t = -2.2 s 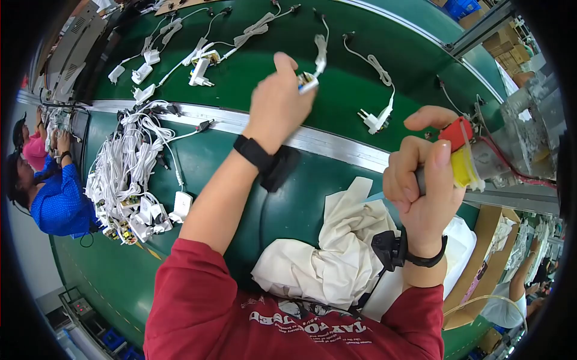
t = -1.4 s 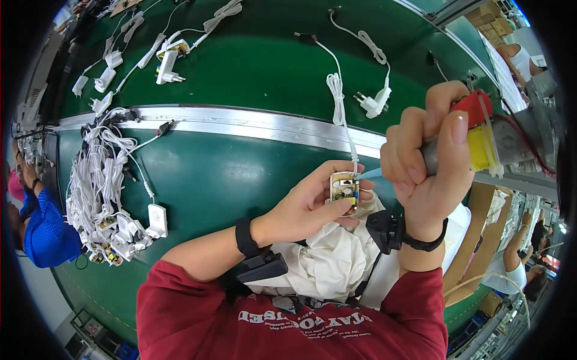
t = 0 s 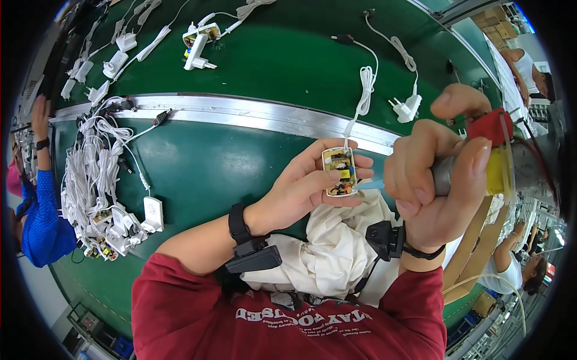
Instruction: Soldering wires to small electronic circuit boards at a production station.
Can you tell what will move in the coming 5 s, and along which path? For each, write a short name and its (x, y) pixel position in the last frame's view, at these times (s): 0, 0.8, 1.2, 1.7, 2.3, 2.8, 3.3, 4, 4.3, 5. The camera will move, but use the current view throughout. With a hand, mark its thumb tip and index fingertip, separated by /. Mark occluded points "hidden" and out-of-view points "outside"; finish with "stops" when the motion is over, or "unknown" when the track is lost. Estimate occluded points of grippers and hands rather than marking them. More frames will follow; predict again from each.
glue dispenser with blue nozzle and red switch: (489, 169) (459, 156) (453, 151) (459, 140) (481, 157) (491, 129) (474, 126) (466, 136) (466, 139) (460, 137)
white open power adapter with cable: (339, 172) (345, 162) (409, 62) (411, 90) stops
white open power adapter with cable: (197, 52) (197, 52) (197, 52) outside outside (382, 163) (374, 158) (359, 140) (363, 139) (368, 136)
left hand: (339, 171)/(354, 144) (338, 155)/(356, 137) (409, 73)/(419, 46) (285, 34)/(273, 19) outside (366, 159)/(373, 136) (360, 170)/(373, 142) (351, 147)/(359, 126) (346, 141)/(361, 125) (350, 130)/(364, 119)
right hand: (492, 147)/(442, 128) (456, 140)/(414, 116) (449, 131)/(407, 106) (448, 114)/(411, 92) (457, 131)/(429, 104) (478, 91)/(449, 80) (466, 90)/(435, 92) (459, 106)/(428, 106) (458, 111)/(422, 102) (451, 117)/(409, 88)

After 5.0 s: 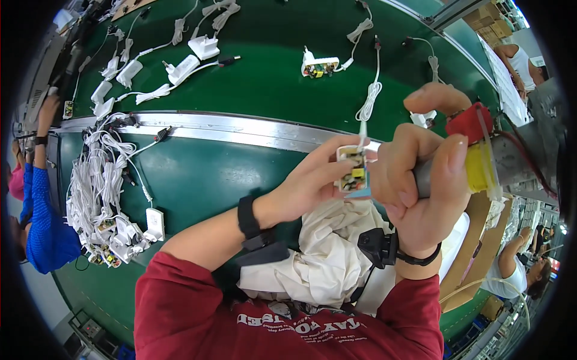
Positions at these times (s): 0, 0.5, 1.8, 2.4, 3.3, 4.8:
glue dispenser with blue nozzle and red switch: (474, 166) (476, 165) (497, 154) (499, 174) hidden hidden
white open power adapter with cable: (352, 169) hidden (391, 108) (391, 108) (391, 108) hidden
white open power adapter with cable: (319, 66) (319, 66) (330, 202) (306, 175) (265, 227) (450, 78)
left hand: (346, 155)/(364, 141) (382, 111)/(387, 94) (351, 200)/(366, 169) (331, 168)/(347, 141) (304, 180)/(349, 157) unknown
right hand: (463, 141)/(409, 102) (458, 126)/(410, 105) (486, 96)/(442, 110) (479, 108)/(421, 113) unknown

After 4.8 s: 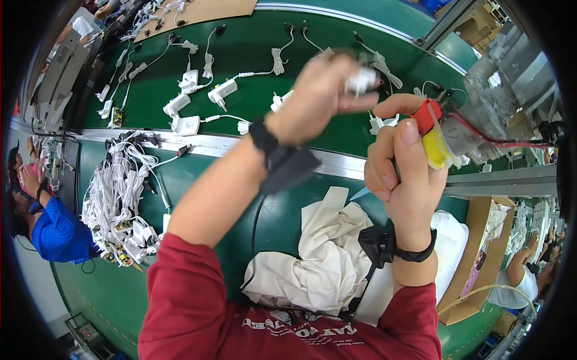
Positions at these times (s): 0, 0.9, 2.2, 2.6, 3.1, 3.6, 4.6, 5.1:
glue dispenser with blue nozzle and red switch: (434, 146) (426, 136) (427, 121) (408, 105) (393, 95) (391, 90) (388, 75) (321, 75)
white open power adapter with cable: (361, 81) (322, 188) (337, 110) (337, 110) (337, 110) (337, 110) hidden hidden
bunch of white power adapters with cables: (186, 125) (186, 125) (186, 125) (203, 113) (312, 98) (325, 108) (185, 153) (73, 262)
left hand: (356, 68)/(365, 64) (333, 202)/(348, 174) (329, 118)/(332, 104) (288, 119)/(286, 114) (328, 21)/(318, 17) (344, 45)/(317, 40) (98, 81)/(124, 56) unknown
right hand: (409, 114)/(380, 111) (407, 102)/(384, 109) (415, 78)/(370, 78) (386, 67)/(348, 70) (361, 67)/(334, 70) unknown

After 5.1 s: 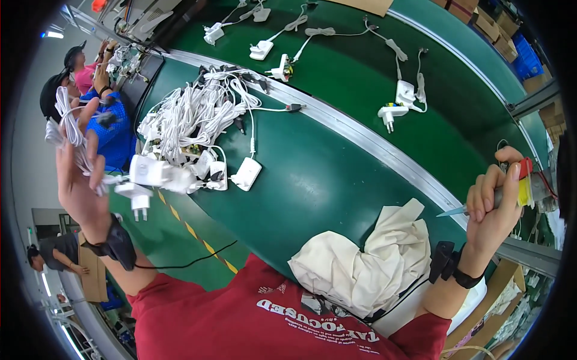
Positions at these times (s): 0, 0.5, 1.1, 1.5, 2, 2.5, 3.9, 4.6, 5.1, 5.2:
glue dispenser with blue nozzle and red switch: (523, 193) (507, 178) (498, 166) (509, 163) (495, 151) (484, 142) (460, 154) (459, 167) (454, 160) (454, 158)
bunch of white power adapters with cables: (144, 175) (185, 166) hidden hidden hidden hidden hidden hidden hidden hidden
white open power adapter with cable: (393, 112) (393, 112) (398, 114) (421, 161) (398, 188) (394, 181) (389, 162) (407, 169) hidden hidden
white open power adapter with cable: (405, 93) (405, 93) (405, 93) (405, 93) (405, 93) (405, 93) (405, 93) (405, 93) (424, 118) (417, 113)
left hand: (74, 133)/(84, 100) (159, 110)/(162, 93) (394, 121)/(385, 107) (436, 156)/(425, 152) (402, 192)/(415, 179) (395, 188)/(411, 172) (385, 150)/(400, 151) (435, 152)/(441, 143) (409, 118)/(408, 115) (401, 110)/(400, 111)

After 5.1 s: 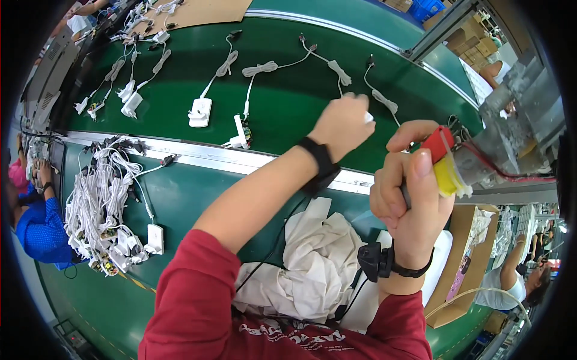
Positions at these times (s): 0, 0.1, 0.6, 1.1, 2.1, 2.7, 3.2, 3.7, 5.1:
glue dispenser with blue nozzle and red switch: (445, 175) (444, 169) (433, 155) (420, 154) (409, 167) (426, 159) (425, 149) (421, 137) (404, 141)
white open power adapter with cable: (366, 117) (339, 117) (320, 199) (314, 193) (310, 176) (349, 134) (359, 128) stops
white open power adapter with cable: (240, 133) (240, 133) (240, 133) (240, 133) (240, 133) (240, 133) (315, 142) (325, 192) (312, 169)
left hand: (365, 121)/(362, 116) (346, 116)/(346, 117) (333, 216)/(340, 193) (330, 223)/(341, 195) (314, 189)/(333, 175) (352, 165)/(357, 132) (333, 150)/(323, 130) (331, 208)/(338, 187) (311, 180)/(327, 167)
right hand: (426, 145)/(396, 144) (423, 138)/(396, 138) (417, 120)/(388, 123) (408, 124)/(383, 134) (402, 134)/(376, 141) (419, 134)/(376, 120) (411, 118)/(374, 114) (405, 107)/(376, 110) (397, 114)/(367, 122)

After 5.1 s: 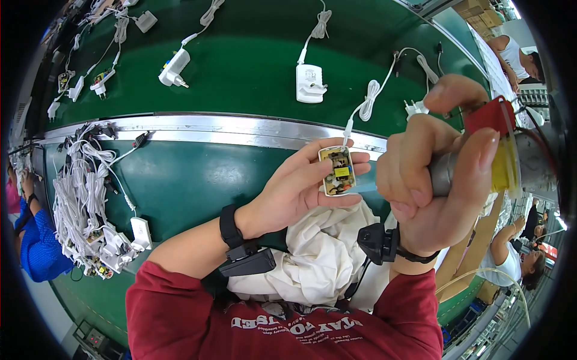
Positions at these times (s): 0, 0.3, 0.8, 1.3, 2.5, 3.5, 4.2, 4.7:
glue dispenser with blue nozzle and red switch: (496, 163) (480, 159) (501, 161) (492, 147) (460, 114) (459, 112) (449, 105) (451, 94)
white open power adapter with cable: (337, 170) (337, 166) (411, 85) (420, 92) (420, 92) (420, 92) hidden hidden
white open power adapter with cable: (310, 83) (310, 83) (310, 83) hidden (335, 172) (310, 140) (320, 127) hidden
left hand: (328, 160)/(348, 140) (325, 155)/(351, 140) (399, 102)/(405, 81) (334, 89)/(329, 74) (336, 181)/(346, 155) (313, 143)/(327, 127) (317, 133)/(335, 118) (370, 76)/(370, 54)
right hand: (500, 118)/(436, 104) (488, 114)/(417, 91) (504, 132)/(423, 75) (487, 101)/(420, 74) (444, 74)/(408, 83) (444, 71)/(391, 73) (429, 74)/(370, 51) (434, 53)/(372, 38)

